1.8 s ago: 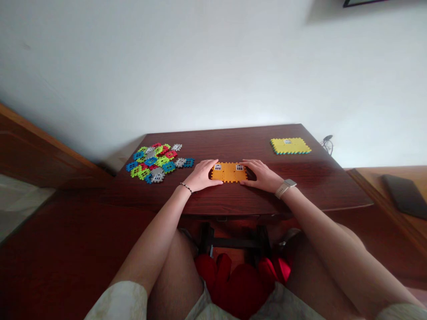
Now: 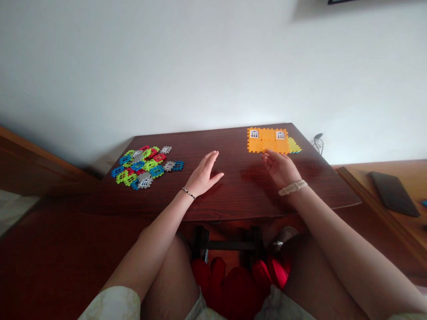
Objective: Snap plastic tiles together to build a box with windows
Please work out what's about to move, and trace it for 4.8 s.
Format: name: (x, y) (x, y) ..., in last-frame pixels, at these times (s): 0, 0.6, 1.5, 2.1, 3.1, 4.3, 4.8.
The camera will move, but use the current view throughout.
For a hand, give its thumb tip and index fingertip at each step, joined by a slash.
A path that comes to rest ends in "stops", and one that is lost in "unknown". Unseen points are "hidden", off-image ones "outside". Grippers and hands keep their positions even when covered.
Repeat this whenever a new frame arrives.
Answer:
orange tile panel with two windows: (268, 140) (284, 142) (284, 146) (280, 146) (281, 147) (267, 152) (241, 165)
stack of yellow and teal tile panels: (292, 146) (292, 146) (292, 146) (292, 146) (295, 144) (280, 152) (251, 166)
left hand: (222, 173)/(221, 152) (223, 175)/(224, 156) (223, 176)/(226, 159) (223, 176)/(227, 162) (269, 157)/(261, 152) (257, 156)/(254, 162) (231, 174)/(225, 170)
right hand: (265, 151)/(270, 151) (282, 149)/(285, 149) (284, 150)/(288, 149) (281, 156)/(279, 152) (281, 156)/(283, 158) (281, 156)/(284, 149) (256, 170)/(255, 160)

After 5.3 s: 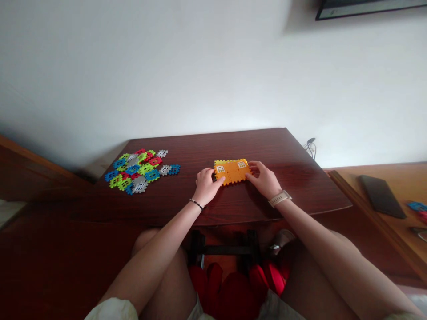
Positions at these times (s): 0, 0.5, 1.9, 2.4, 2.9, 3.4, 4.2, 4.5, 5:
left hand: (221, 178)/(217, 173) (217, 175)/(216, 172) (218, 172)/(215, 169) (218, 171)/(214, 162) (219, 174)/(219, 170) (221, 176)/(219, 172) (221, 178)/(218, 171) (221, 179)/(219, 172) (219, 175)/(217, 169)

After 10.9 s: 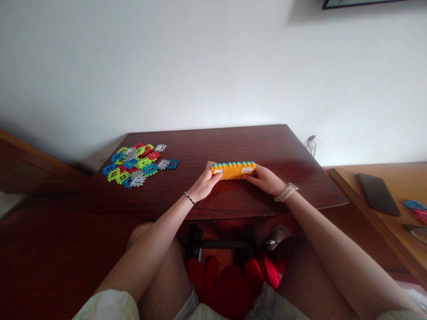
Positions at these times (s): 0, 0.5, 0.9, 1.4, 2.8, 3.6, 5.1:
stack of yellow and teal tile panels: (233, 164) (233, 164) (234, 164) (234, 164) (234, 165) (232, 164) (231, 177)

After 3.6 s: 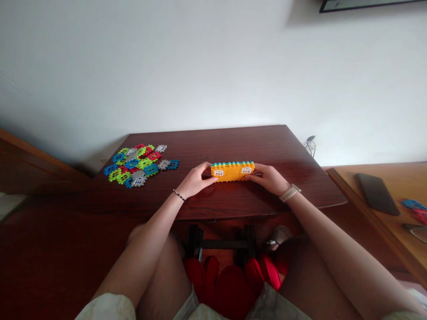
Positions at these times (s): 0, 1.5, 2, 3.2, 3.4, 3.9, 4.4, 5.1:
stack of yellow and teal tile panels: (232, 164) (231, 177) hidden hidden hidden (232, 178) stops

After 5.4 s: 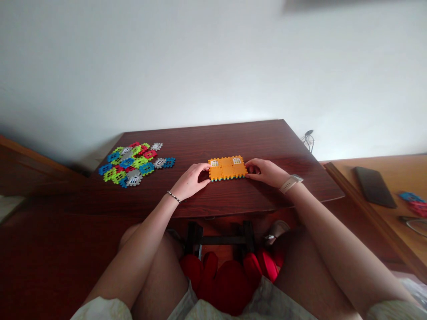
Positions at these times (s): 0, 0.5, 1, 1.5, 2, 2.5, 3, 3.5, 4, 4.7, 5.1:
orange tile panel with two windows: (228, 167) (228, 168) (231, 167) (241, 162) (258, 149) (266, 146) stops
stack of yellow and teal tile panels: (228, 176) (228, 177) (232, 176) (243, 171) (261, 157) (268, 153) stops
plain gray plastic tile: (133, 174) (133, 174) (133, 174) (133, 174) (133, 174) (133, 174) (133, 174) (133, 174) (133, 174) (132, 174) (122, 169)
left hand: (208, 180)/(212, 168) (206, 179)/(212, 169) (211, 177)/(212, 170) (221, 173)/(222, 165) (239, 158)/(241, 152) (246, 155)/(248, 147) (216, 169)/(219, 167) (200, 183)/(204, 179) (144, 170)/(138, 162) (140, 175)/(133, 173) (131, 173)/(120, 166)
right hand: (246, 175)/(246, 170) (247, 175)/(246, 171) (250, 174)/(248, 169) (263, 172)/(266, 171) (267, 175)/(271, 175) (267, 176)/(271, 175) (245, 178)/(243, 176) (231, 177)/(226, 171) stops

